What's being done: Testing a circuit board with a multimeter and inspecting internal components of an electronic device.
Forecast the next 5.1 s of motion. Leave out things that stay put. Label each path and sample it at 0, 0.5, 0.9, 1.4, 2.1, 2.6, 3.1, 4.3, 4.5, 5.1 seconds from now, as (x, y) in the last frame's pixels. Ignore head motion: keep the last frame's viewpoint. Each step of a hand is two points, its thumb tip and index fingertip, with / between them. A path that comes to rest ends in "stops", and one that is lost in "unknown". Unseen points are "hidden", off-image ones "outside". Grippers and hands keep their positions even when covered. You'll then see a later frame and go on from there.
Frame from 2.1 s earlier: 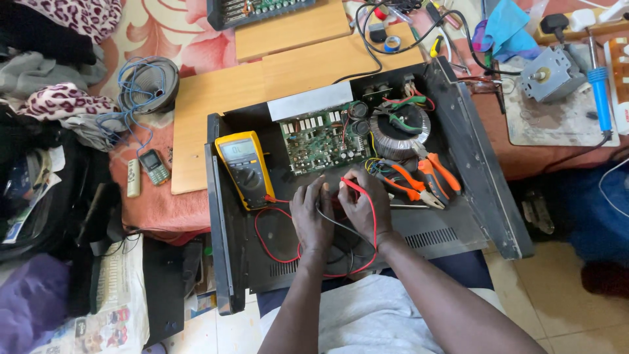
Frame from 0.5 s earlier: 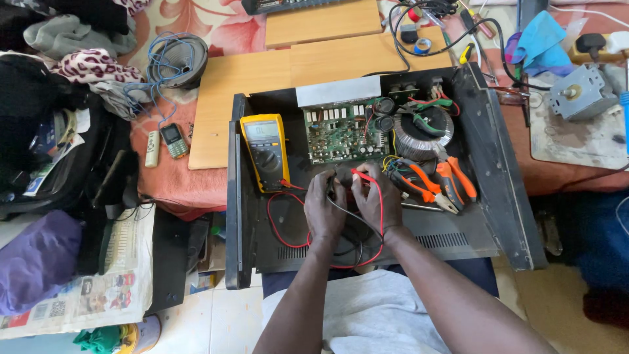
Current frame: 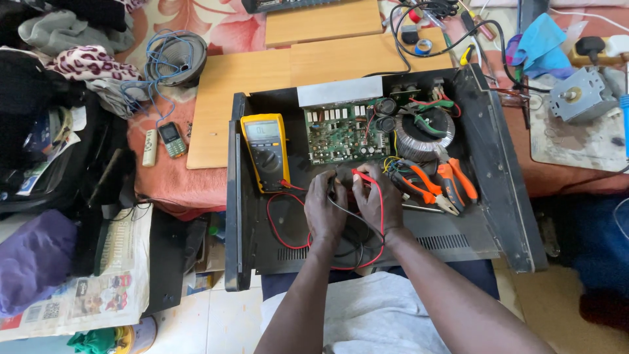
red multimeter probe: (361, 174) (360, 174) (360, 174) (359, 173) (354, 157) (338, 143) (337, 142) (334, 141) (335, 141) (349, 146)
black multimeter probe: (330, 186) (330, 185) (330, 185) (329, 183) (326, 171) (327, 160) (329, 155) stops
left hand: (336, 183)/(334, 174) (336, 183)/(335, 173) (335, 183)/(334, 173) (335, 182)/(334, 172) (330, 168)/(328, 153) (326, 162)/(327, 147) (328, 159)/(328, 145) (329, 160)/(329, 145) stops
right hand: (354, 176)/(357, 170) (354, 176)/(357, 169) (354, 175)/(357, 168) (352, 176)/(356, 169) (355, 168)/(347, 160) (341, 157)/(338, 144) (338, 160)/(335, 144) (338, 162)/(333, 143) (337, 162)/(333, 143) (348, 158)/(348, 147)

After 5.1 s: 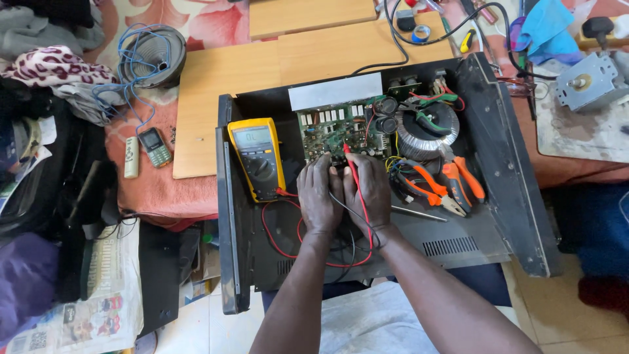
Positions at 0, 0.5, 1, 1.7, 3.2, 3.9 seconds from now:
black multimeter probe: (332, 163) (341, 161) (348, 160) (346, 159) (339, 164) (337, 159)
left hand: (332, 170)/(330, 154) (339, 171)/(340, 154) (351, 172)/(344, 153) (350, 170)/(342, 151) (338, 171)/(338, 158) (335, 170)/(334, 153)

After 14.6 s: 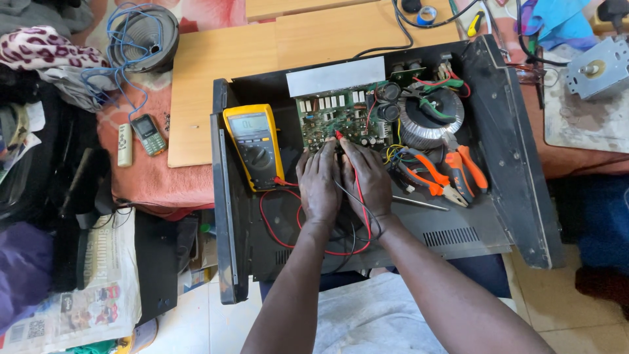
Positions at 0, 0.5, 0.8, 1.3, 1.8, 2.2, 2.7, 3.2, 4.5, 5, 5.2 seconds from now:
left hand: (336, 157)/(334, 141) (337, 157)/(334, 141) (336, 158)/(334, 141) (335, 158)/(334, 140) (350, 161)/(344, 145) (351, 156)/(341, 139) (350, 156)/(341, 140) (349, 160)/(340, 142) stops

